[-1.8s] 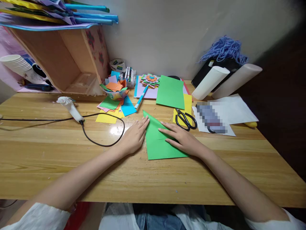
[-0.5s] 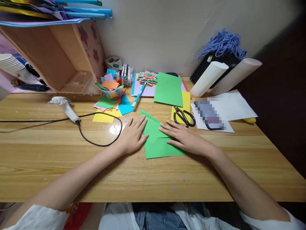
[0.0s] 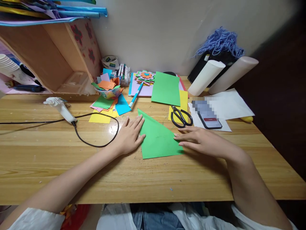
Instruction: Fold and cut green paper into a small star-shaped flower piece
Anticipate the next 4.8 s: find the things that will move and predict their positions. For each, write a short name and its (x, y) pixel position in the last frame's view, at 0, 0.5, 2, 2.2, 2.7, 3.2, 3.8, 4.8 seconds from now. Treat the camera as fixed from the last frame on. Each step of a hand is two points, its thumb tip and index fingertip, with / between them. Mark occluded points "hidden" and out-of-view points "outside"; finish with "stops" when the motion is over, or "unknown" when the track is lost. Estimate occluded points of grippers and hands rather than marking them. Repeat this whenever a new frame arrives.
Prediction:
folded green paper sheet: (157, 139) (156, 139) (137, 153) (136, 153) (134, 154) (136, 150) (137, 146) (138, 149)
right hand: (189, 146)/(182, 142) (167, 127)/(168, 125) (168, 126)/(165, 127) (170, 123)/(168, 126) (171, 122)/(172, 127) (171, 124)/(171, 125) (177, 123)/(177, 119) (179, 118)/(180, 122)

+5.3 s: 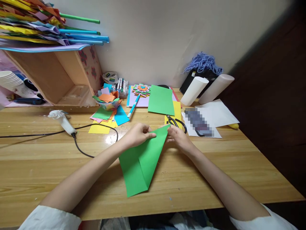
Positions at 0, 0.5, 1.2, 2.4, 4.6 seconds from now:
folded green paper sheet: (141, 160) (149, 162) (148, 157) (151, 150) hidden
left hand: (164, 137)/(157, 140) (162, 132)/(158, 135) (162, 124)/(156, 130) (165, 137)/(164, 138) outside
right hand: (172, 129)/(168, 132) (166, 135)/(168, 142) (160, 144)/(163, 151) (167, 137)/(166, 139) outside

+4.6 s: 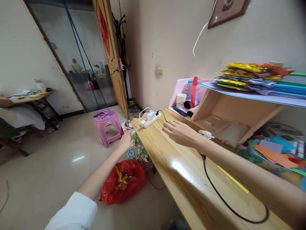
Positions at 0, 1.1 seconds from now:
white cable: (135, 130) (148, 137)
left hand: (142, 142)/(140, 138) (128, 123)/(127, 123)
right hand: (176, 134)/(173, 136) (219, 176)/(217, 184)

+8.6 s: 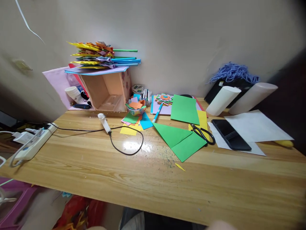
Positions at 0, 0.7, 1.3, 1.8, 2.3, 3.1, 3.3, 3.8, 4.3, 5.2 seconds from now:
folded green paper sheet: (180, 139) (172, 135) (175, 145) (165, 123) (155, 109) (167, 116) (167, 117) (167, 117) (170, 120) (171, 124)
black scissors: (201, 133) (201, 133) (201, 133) (196, 130) (197, 136) (191, 142) (191, 142) (191, 143) (191, 141) (192, 140)

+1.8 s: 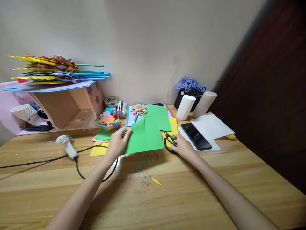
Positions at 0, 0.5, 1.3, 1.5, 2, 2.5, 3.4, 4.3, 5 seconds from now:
folded green paper sheet: (143, 135) (130, 123) (143, 129) (143, 129) (143, 130) (147, 132) (148, 136) (150, 138) (146, 151)
black scissors: (169, 141) (165, 151) (160, 158) (160, 158) (160, 159) (160, 156) (162, 155) (164, 156) (161, 161)
green paper strip: hidden hidden hidden hidden hidden hidden hidden (164, 131) (159, 137)
left hand: (138, 132)/(137, 138) (124, 125)/(125, 130) (135, 130)/(136, 134) (136, 130)/(137, 134) (136, 130)/(136, 134) (140, 133)/(140, 137) (144, 134)/(145, 138) (147, 135)/(149, 139) (147, 135)/(146, 144)
right hand: (180, 147)/(180, 142) (183, 151)/(166, 163) (176, 163)/(161, 169) (178, 162)/(163, 169) (168, 164)/(165, 169) (173, 163)/(163, 166) (171, 162)/(164, 165) (169, 161)/(166, 166) (171, 165)/(162, 171)

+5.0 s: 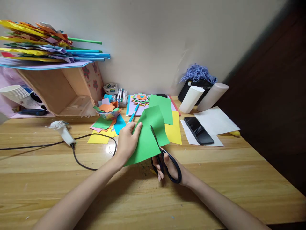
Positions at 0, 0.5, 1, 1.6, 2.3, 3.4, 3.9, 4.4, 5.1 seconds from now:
folded green paper sheet: (144, 141) (145, 143) (147, 145) (147, 150) (144, 156) (147, 165) (148, 166) (130, 158) (130, 156)
black scissors: (162, 153) (162, 152) (163, 152) (163, 150) (160, 153) (161, 152) (162, 151) (177, 131) (172, 136)
green paper strip: (160, 128) (159, 129) (162, 132) (163, 134) (157, 135) hidden hidden (162, 141) (162, 141)
left hand: (148, 125)/(146, 134) (151, 127)/(147, 137) (152, 128)/(149, 138) (156, 131)/(151, 141) (151, 128)/(146, 138) (156, 132)/(153, 143) (156, 134)/(153, 145) (139, 141)/(136, 132) (130, 153)/(137, 144)
right hand: (172, 158)/(162, 162) (171, 156)/(162, 164) (166, 157)/(167, 171) (169, 156)/(166, 171) (164, 158)/(158, 162) (165, 157)/(156, 154) (165, 155)/(162, 159) (181, 136)/(186, 135) (166, 178)/(164, 180)

